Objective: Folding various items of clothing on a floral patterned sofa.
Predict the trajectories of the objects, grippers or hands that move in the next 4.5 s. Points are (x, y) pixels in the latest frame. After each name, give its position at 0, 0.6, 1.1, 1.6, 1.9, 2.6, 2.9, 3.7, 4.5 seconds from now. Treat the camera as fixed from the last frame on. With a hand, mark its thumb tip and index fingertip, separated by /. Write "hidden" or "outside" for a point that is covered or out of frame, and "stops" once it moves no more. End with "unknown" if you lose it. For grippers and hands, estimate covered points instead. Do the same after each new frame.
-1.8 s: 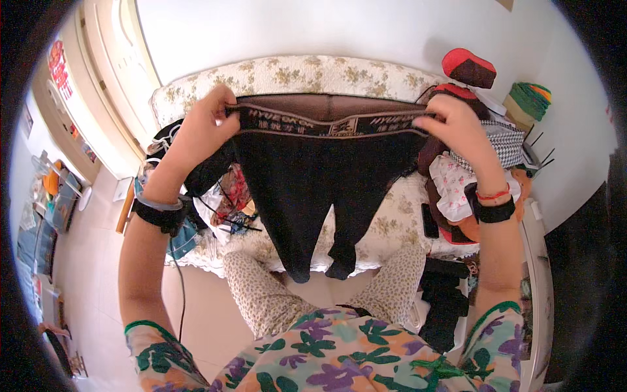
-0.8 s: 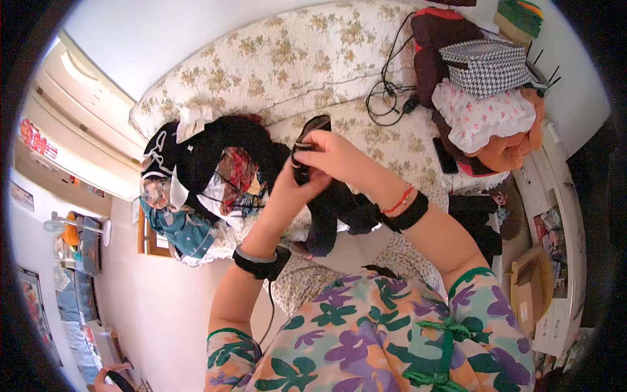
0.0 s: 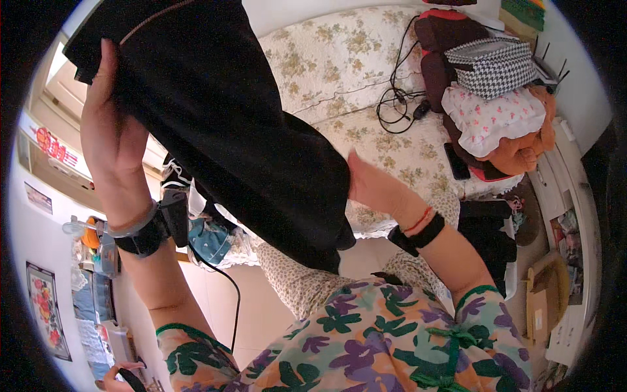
black leggings with lettered waistband: (230, 132) (233, 122) (250, 160) (343, 228) (314, 195) (320, 182) (330, 192) (340, 185) (347, 181)
left hand: (96, 60)/(121, 40) (64, 91)/(79, 75) (127, 108)/(141, 97) (305, 217)/(333, 220) (283, 197)/(290, 180) (270, 190)/(265, 177) (285, 157)/(277, 146) (331, 240)/(336, 236) (332, 202)/(330, 209)
right hand: (331, 164)/(320, 179) (359, 94)/(355, 104) (335, 193)/(325, 195) (357, 205)/(347, 208) (348, 186)/(345, 180) (369, 150)/(385, 132) (348, 136)/(356, 122) (362, 221)/(360, 216) (359, 231)/(362, 209)

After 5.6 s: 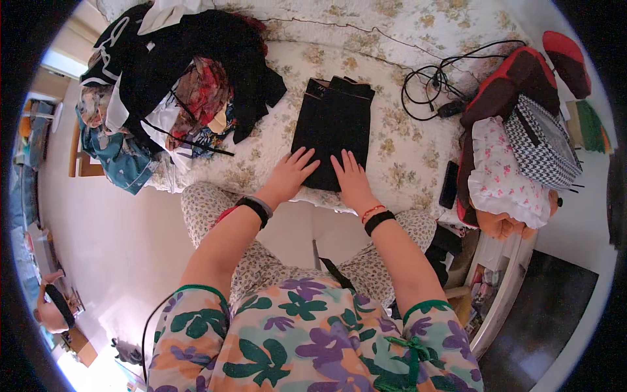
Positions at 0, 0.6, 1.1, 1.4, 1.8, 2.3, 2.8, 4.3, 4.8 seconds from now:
black leggings with lettered waistband: (333, 133) (330, 149) (330, 142) (326, 164) (331, 143) (318, 171) (409, 210) hidden hidden
left hand: (304, 181)/(316, 161) (315, 182)/(327, 159) (308, 177)/(321, 159) (303, 189)/(318, 172) (321, 172)/(332, 148) (314, 171)/(318, 171) (313, 177)/(308, 168) (290, 187)/(290, 169) (170, 100)/(161, 94)
right hand: (344, 183)/(337, 157) (348, 164)/(353, 148) (339, 180)/(335, 155) (335, 194)/(336, 173) (334, 161)/(348, 133) (323, 184)/(332, 172) (417, 226)/(418, 211) (344, 188)/(351, 174) (328, 202)/(341, 178)

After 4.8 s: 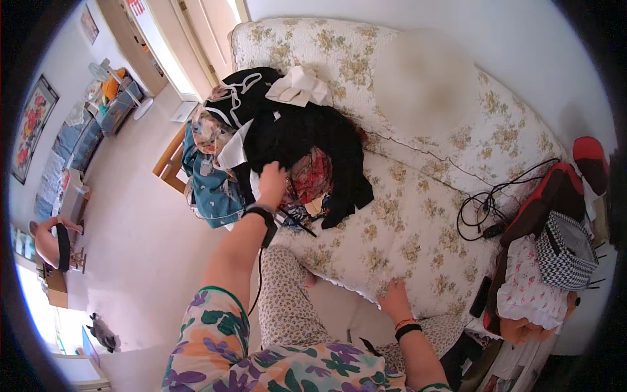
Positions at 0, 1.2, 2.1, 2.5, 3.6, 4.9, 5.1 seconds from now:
black drawstring pants: (304, 135) (483, 336) (408, 306) (407, 281) (434, 240) (476, 200) (462, 185)
left hand: (285, 169)/(278, 161) (375, 323)/(382, 314) (418, 302)/(433, 292) (438, 279)/(465, 257) (406, 213)/(420, 197) (469, 65)/(483, 65) (399, 17)/(401, 18)
right hand: (379, 298)/(394, 281) (516, 389)/(536, 366) (454, 319)/(474, 290) (464, 301)/(477, 270) (551, 234)/(548, 206) unknown

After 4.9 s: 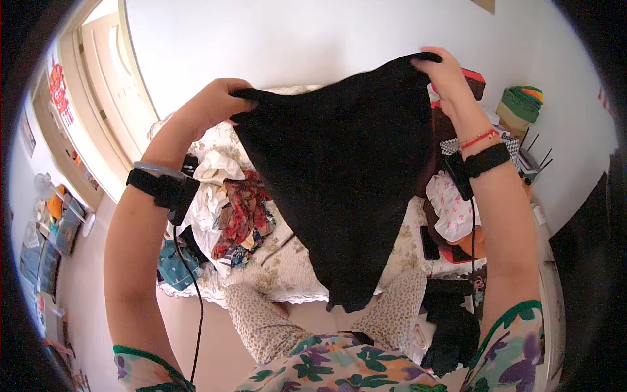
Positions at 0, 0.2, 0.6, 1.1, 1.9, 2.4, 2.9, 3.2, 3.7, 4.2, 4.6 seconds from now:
black drawstring pants: (341, 167) (325, 164) (323, 169) (307, 186) (319, 207) (304, 177) (319, 143) (322, 149) (256, 166) (287, 208) (316, 242)
left hand: (246, 99)/(257, 93) (217, 96)/(222, 94) (209, 105)/(222, 87) (197, 128)/(201, 110) (298, 108)/(310, 122) outside outside outside unknown
right hand: (420, 62)/(415, 48) (427, 83)/(415, 68) (427, 71)/(415, 55) (408, 103)/(413, 76) (308, 126)/(313, 121) (346, 182)/(349, 176) (338, 199)/(347, 173) (309, 231)/(347, 194) (339, 247)/(343, 241) (425, 220)/(422, 209) (387, 260)/(390, 255)

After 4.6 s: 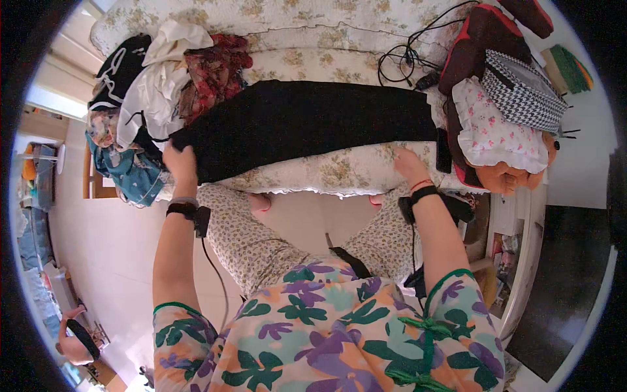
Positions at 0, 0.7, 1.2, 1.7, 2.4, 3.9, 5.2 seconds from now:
black drawstring pants: (299, 120) (289, 126) (316, 137) (305, 141) (304, 144) (280, 149) (263, 151)
right hand: (389, 156)/(391, 149) (407, 122)/(409, 117) (474, 137)/(467, 136) (320, 177)/(323, 159) (359, 138)/(372, 124) (332, 157)/(336, 139) (307, 137)/(304, 125)

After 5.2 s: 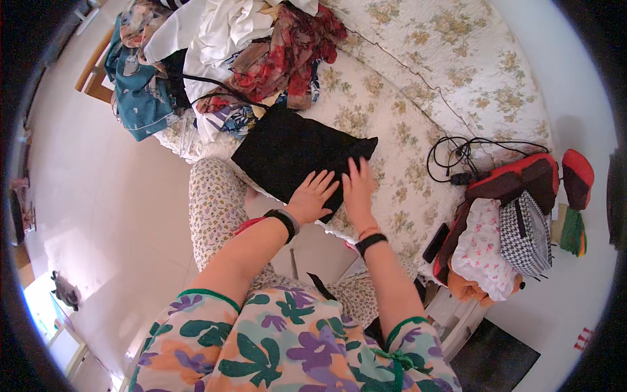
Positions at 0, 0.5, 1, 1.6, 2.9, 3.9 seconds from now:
black drawstring pants: (302, 159) (305, 160) (438, 133) (353, 193) (348, 203) (335, 195)
left hand: (332, 210)/(338, 182) (336, 215)/(332, 179) (391, 109)/(405, 101) (310, 212)/(315, 213) (328, 195)/(334, 187) (318, 192)/(338, 191)
right hand: (349, 175)/(354, 162) (346, 173)/(346, 170) (459, 147)/(452, 140) (347, 241)/(356, 232) (354, 219)/(359, 212) (333, 213)/(355, 205)

